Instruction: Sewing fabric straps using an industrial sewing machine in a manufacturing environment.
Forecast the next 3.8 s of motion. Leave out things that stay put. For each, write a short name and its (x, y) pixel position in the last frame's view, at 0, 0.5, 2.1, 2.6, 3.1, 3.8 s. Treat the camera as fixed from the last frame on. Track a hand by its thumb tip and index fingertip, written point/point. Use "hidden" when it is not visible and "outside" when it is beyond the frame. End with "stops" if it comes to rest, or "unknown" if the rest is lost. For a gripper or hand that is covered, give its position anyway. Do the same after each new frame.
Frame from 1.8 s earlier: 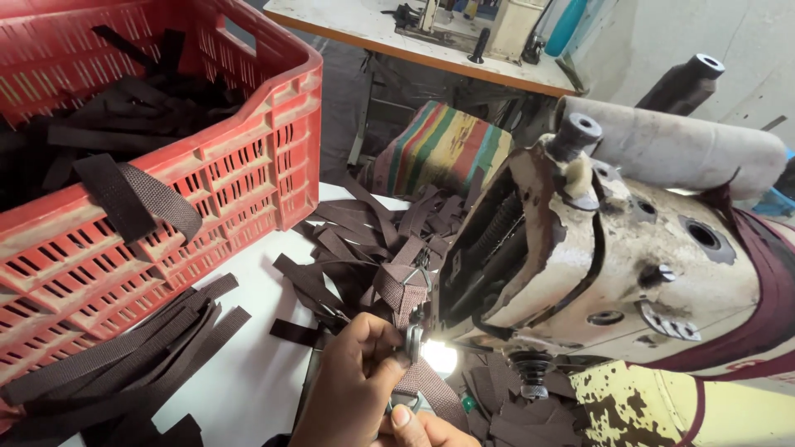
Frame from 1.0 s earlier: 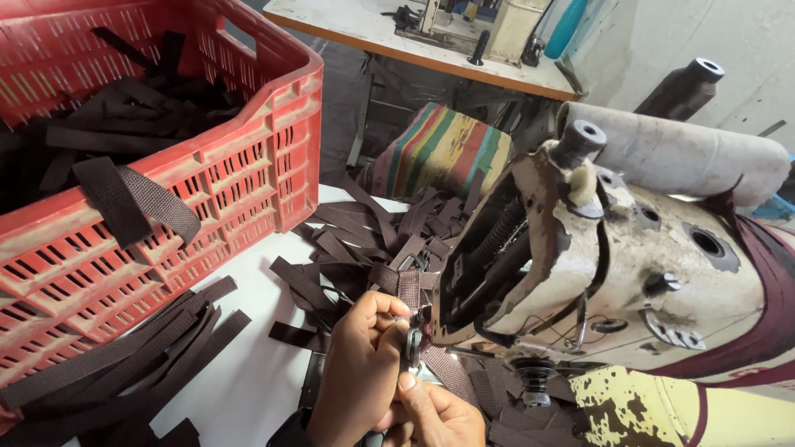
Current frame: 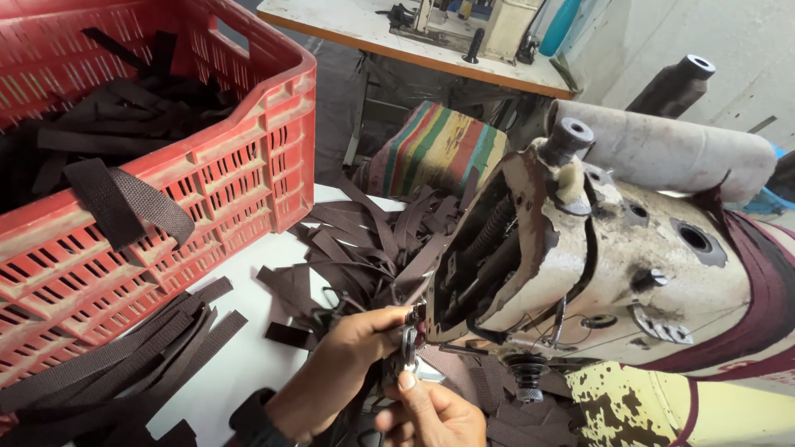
brown webbing strap: (437, 360) (424, 343) (388, 330) (386, 297) stops
left hand: (401, 338)/(422, 323) (396, 365)/(396, 321) (427, 393)/(395, 368) (387, 401)/(382, 379) (337, 322)/(331, 297) (316, 436)/(294, 406)
right hand: (407, 380)/(391, 394) (439, 358)/(440, 358) (419, 391)/(412, 396) (433, 405)/(425, 412) unknown

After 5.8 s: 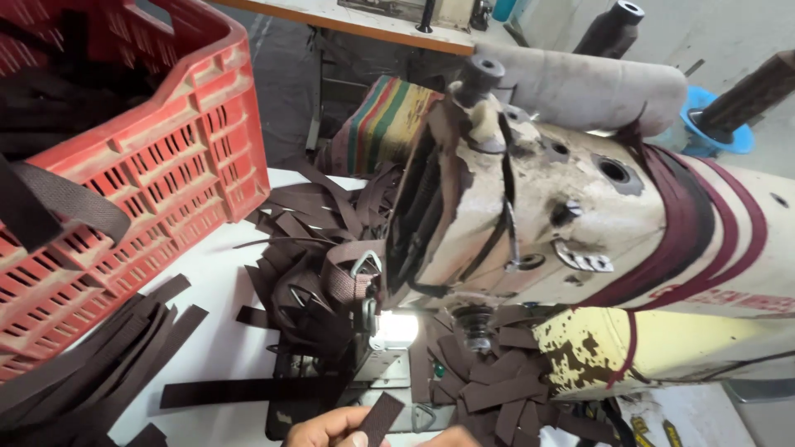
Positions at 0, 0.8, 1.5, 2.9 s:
brown webbing strap: (379, 420) (398, 442) (373, 412) (365, 380)
left hand: (358, 444)/(375, 417) (373, 428)/(373, 414) (336, 415)/(333, 381) (354, 372)/(349, 339)
right hand: (427, 446)/(420, 437) outside/(383, 438) (411, 423)/(406, 407) unknown

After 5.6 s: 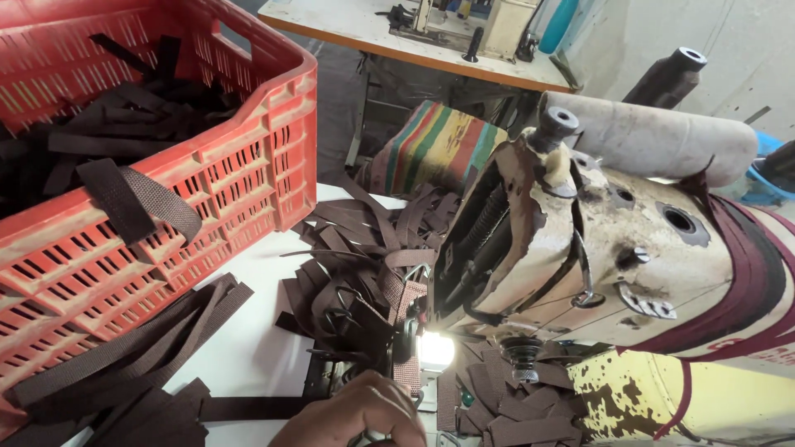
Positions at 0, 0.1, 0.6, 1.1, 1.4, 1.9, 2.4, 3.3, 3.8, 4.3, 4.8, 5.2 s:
brown webbing strap: (406, 370) (406, 370) (406, 370) (410, 373) (408, 372) (421, 380) (418, 370) (432, 353) (434, 349) (423, 330) (395, 327) (386, 358)
triangular metal ring: hidden hidden hidden hidden hidden (436, 426) (398, 385) (400, 351) hidden hidden hidden (400, 293)
left hand: outside (422, 438)/(413, 400) (401, 387)/(397, 394) (401, 388)/(395, 398) (402, 388)/(400, 396) (402, 377)/(402, 370) (394, 358)/(396, 347) (395, 322)/(407, 316) (380, 343)/(409, 315) (396, 345)/(399, 308) (375, 333)/(381, 304) (402, 400)/(398, 379)

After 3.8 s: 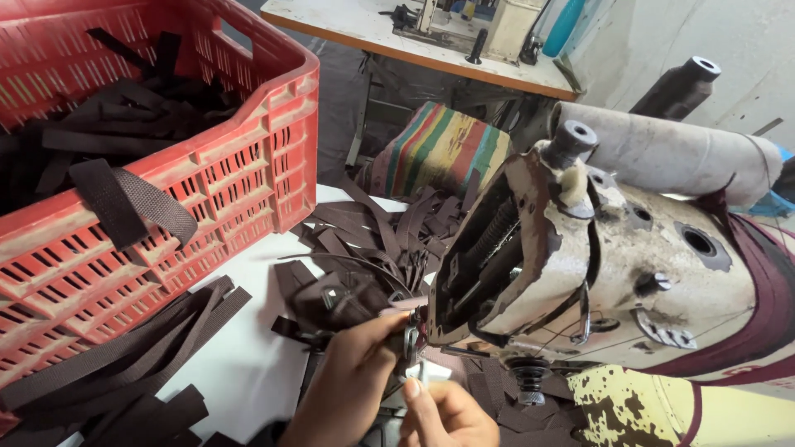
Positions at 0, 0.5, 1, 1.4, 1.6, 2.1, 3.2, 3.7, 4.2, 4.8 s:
brown webbing strap: (440, 363) (428, 343) (400, 339) (389, 369) (388, 355) (380, 330) stops
brown webbing strap: hidden hidden hidden hidden hidden hidden outside outside (432, 432) (423, 445)
left hand: (385, 356)/(415, 327) (401, 358)/(405, 320) (380, 346)/(386, 315) (405, 412)/(401, 391) (403, 402)/(405, 380) (330, 395)/(314, 359) outside outside outside (379, 443)/(386, 423)
right hand: (413, 387)/(408, 406) (443, 356)/(444, 360) (444, 361)/(446, 365) (417, 405)/(409, 407) (414, 394)/(404, 397) (488, 397)/(491, 391) outside outside (424, 443)/(431, 432) outside/(416, 440)

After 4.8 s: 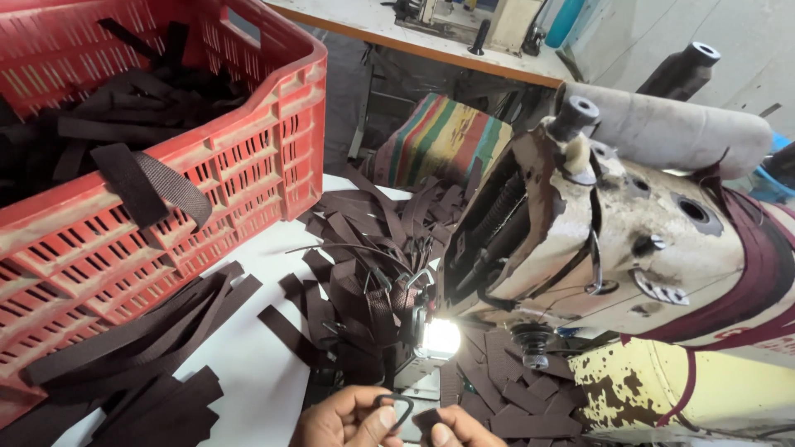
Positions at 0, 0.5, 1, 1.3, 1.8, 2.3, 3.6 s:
brown webbing strap: (427, 422) (410, 416) (415, 414) (400, 411) (388, 415) (403, 417) (407, 389)
black buckle loop: (394, 411) (396, 409) (400, 402) (385, 389) (375, 377) hidden hidden
left hand: (385, 419)/(391, 401) (392, 418)/(391, 393) (397, 424)/(397, 410) (386, 407)/(391, 391) (380, 408)/(380, 383) (390, 413)/(395, 389) (402, 379)/(401, 359)
right hand: (438, 427)/(420, 418) (424, 424)/(428, 420) (421, 410)/(419, 415) (409, 433)/(405, 417) (402, 441)/(403, 428) (425, 436)/outside (418, 399)/(411, 406)

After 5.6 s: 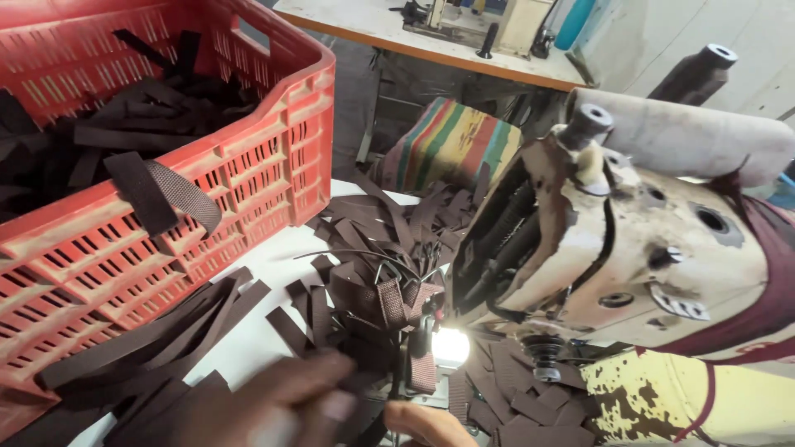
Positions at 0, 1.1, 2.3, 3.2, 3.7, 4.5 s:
brown webbing strap: (420, 370) (429, 374) (441, 376) (455, 353) (457, 353) (446, 335)
left hand: (339, 405)/(328, 382) (421, 384)/(416, 405) (415, 363)/(417, 345) (415, 327)/(425, 311) (413, 328)/(433, 305) (415, 354)/(415, 312)
right hand: (400, 441)/(386, 405) (451, 380)/(447, 375) unknown

